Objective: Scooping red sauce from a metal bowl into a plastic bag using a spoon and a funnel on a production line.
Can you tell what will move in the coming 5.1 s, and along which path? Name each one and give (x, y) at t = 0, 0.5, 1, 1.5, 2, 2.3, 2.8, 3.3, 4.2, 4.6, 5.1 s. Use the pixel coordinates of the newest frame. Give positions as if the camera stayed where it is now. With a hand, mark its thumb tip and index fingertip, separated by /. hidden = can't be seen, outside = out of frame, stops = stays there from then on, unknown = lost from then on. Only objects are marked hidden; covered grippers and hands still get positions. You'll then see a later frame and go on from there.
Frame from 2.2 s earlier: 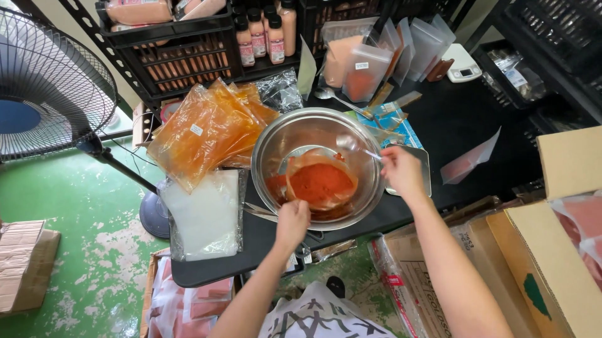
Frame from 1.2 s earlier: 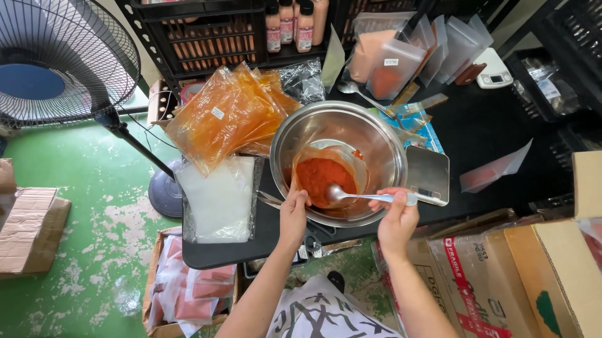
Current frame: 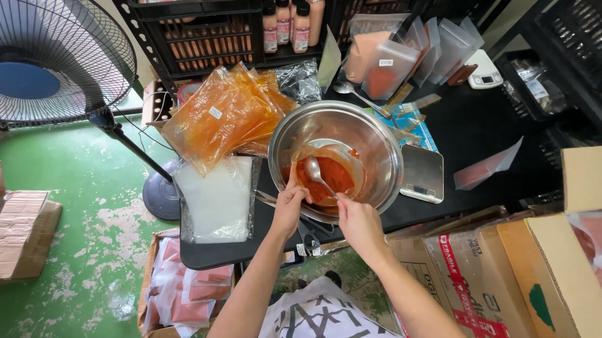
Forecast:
metal spoon: (328, 188) (319, 194) (319, 191) (327, 188) (315, 189) (314, 185) (315, 188) (309, 185) (318, 184) (315, 186) (314, 180)
left hand: (309, 191)/(316, 200) (308, 192)/(316, 203) (311, 192)/(318, 204) (277, 174)/(283, 161) (277, 153)/(295, 148) (278, 148)/(295, 143) (276, 144)/(302, 144) (274, 146)/(298, 145) (281, 136)/(310, 142) (280, 134)/(306, 140) (283, 136)/(303, 138)
right hand: (339, 205)/(337, 198) (332, 212)/(329, 204) (332, 210)/(329, 199) (339, 203)/(335, 201) (319, 203)/(326, 207) (318, 195)/(327, 203) (320, 198)/(330, 211) (314, 198)/(321, 204) (321, 195)/(329, 206) (317, 196)/(325, 205) (316, 188)/(324, 195)

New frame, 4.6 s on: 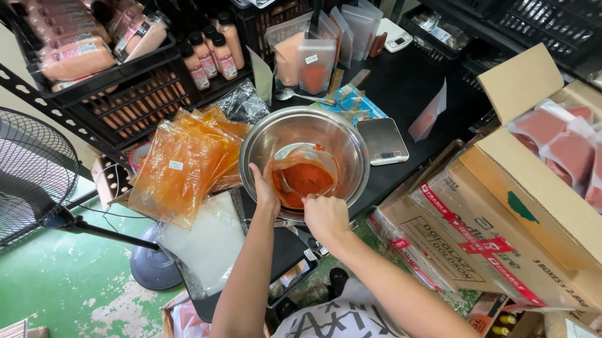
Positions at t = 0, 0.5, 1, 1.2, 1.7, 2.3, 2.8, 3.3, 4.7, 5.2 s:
metal spoon: (297, 193) (295, 188) (310, 184) (298, 185) (310, 193) (296, 193) (316, 182) (300, 194) (335, 195) (319, 200)
left hand: (246, 162)/(271, 156) (249, 162)/(269, 156) (244, 160)/(274, 154) (246, 159)/(275, 153) (244, 163)/(275, 156) (247, 168)/(264, 160) (247, 174)/(270, 165) (247, 169)/(269, 160) (256, 191)/(266, 183) (257, 183)/(263, 179)
right hand: (303, 201)/(313, 206) (299, 195)/(309, 198) (318, 191)/(330, 199) (306, 195)/(314, 199) (319, 201)/(332, 210) (302, 201)/(313, 205) (324, 188)/(339, 195) (308, 202)/(322, 206) (350, 197)/(360, 197) (331, 205)/(346, 209)

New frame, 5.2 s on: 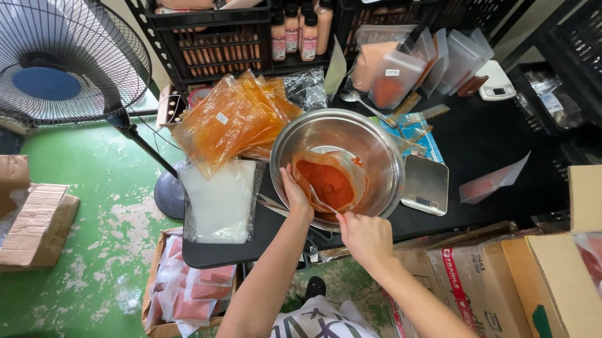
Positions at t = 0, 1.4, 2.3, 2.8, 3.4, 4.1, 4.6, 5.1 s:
metal spoon: (329, 208) (349, 192) (340, 183) (332, 187) (351, 188) (336, 184) (332, 189) (345, 174)
left hand: (280, 165)/(289, 164) (289, 152)/(297, 153) (288, 155)/(298, 156) (289, 152)/(298, 155) (288, 159)/(299, 159) (289, 155)/(299, 157) (289, 151)/(297, 153) (288, 155)/(301, 155)
right hand: (338, 219)/(350, 230) (359, 201)/(370, 210) (346, 190)/(356, 197) (340, 195)/(351, 202) (361, 194)/(368, 200) (344, 192)/(357, 199) (341, 195)/(355, 202) (355, 181)/(370, 185)

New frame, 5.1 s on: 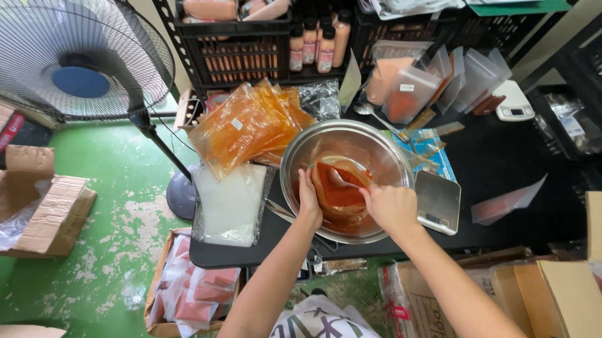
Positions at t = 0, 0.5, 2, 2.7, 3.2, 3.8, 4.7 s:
metal spoon: (352, 185) (337, 185) (337, 205) (348, 195) (346, 190) (350, 182) (339, 186)
left hand: (297, 162)/(310, 164) (298, 158)/(309, 160) (298, 170)/(309, 172) (293, 180)/(303, 174) (303, 171)/(307, 167) (302, 171)/(310, 168) (304, 174)/(308, 173)
right hand: (362, 193)/(376, 198) (345, 192)/(358, 196) (347, 214)/(363, 221) (357, 195)/(372, 197) (354, 194)/(367, 198) (359, 185)/(371, 190) (348, 191)/(357, 194)

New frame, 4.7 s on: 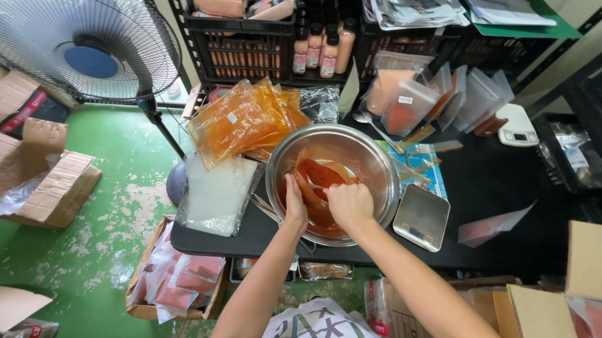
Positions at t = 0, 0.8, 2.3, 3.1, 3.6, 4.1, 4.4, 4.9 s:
metal spoon: (320, 188) (318, 190) (326, 187) (349, 183) (352, 205) (345, 182) (333, 183) (325, 198)
right hand: (327, 193)/(337, 198) (327, 197)/(340, 203) (332, 190)/(348, 194) (366, 181)/(372, 188) (359, 209)/(372, 221) (352, 187)/(363, 197) (349, 191)/(352, 192) (333, 205)/(343, 207)

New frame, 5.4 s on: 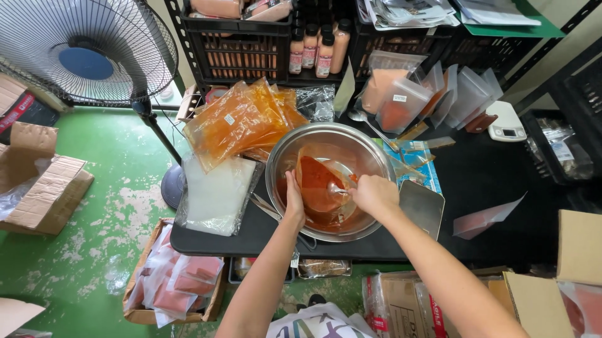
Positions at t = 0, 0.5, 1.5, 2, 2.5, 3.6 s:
metal spoon: (343, 191) (332, 187) (322, 192) (320, 196) (327, 196) (338, 184)
right hand: (348, 194)/(362, 193) (338, 190)/(346, 197) (329, 197)/(342, 202) (326, 202)/(339, 208) (335, 203)/(350, 209) (345, 183)/(357, 175)

